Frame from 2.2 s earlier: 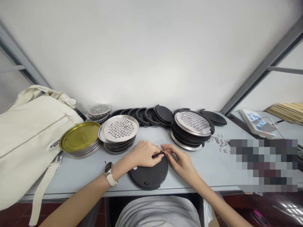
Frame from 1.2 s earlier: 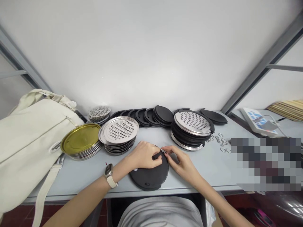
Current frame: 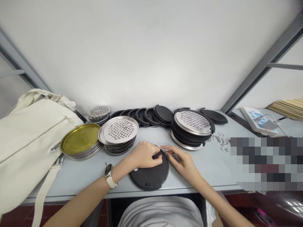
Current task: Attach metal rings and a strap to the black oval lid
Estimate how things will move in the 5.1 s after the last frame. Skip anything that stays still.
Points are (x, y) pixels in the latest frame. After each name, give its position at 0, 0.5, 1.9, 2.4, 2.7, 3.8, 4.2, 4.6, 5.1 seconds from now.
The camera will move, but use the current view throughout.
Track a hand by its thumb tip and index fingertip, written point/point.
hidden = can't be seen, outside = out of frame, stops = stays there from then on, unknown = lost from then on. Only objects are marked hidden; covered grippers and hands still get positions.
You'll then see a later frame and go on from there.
small metal ring: (163, 150) (163, 150) (163, 150) (162, 149) (162, 149) (162, 150) (164, 149) (165, 149) (171, 144)
right hand: (168, 154)/(161, 147) (167, 154)/(162, 147) (168, 153)/(164, 149) (166, 150)/(162, 150) (166, 150)/(162, 149) (165, 152)/(163, 151) (167, 151)/(164, 147) (167, 151)/(166, 150) (171, 147)/(171, 145)

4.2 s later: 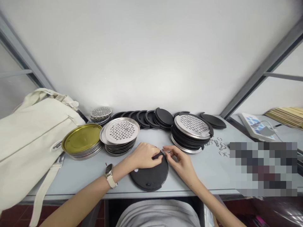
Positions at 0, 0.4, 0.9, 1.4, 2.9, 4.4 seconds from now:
small metal ring: (164, 151) (165, 151) (171, 146) (162, 152) stops
right hand: (167, 153)/(164, 149) (167, 153)/(165, 152) (171, 149)/(171, 147) (164, 153)/(166, 156) (162, 149)/(167, 154) (165, 155)/(165, 160)

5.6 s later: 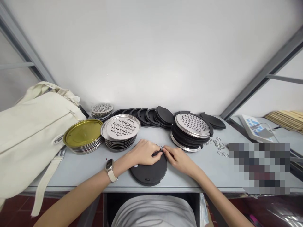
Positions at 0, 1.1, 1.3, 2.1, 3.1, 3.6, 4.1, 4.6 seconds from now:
right hand: (163, 150)/(167, 158) (164, 151)/(169, 160) (164, 151)/(169, 160) (164, 152)/(170, 159) (164, 154)/(168, 160) (167, 149)/(165, 153) (167, 150)/(162, 147) (165, 151)/(161, 148)

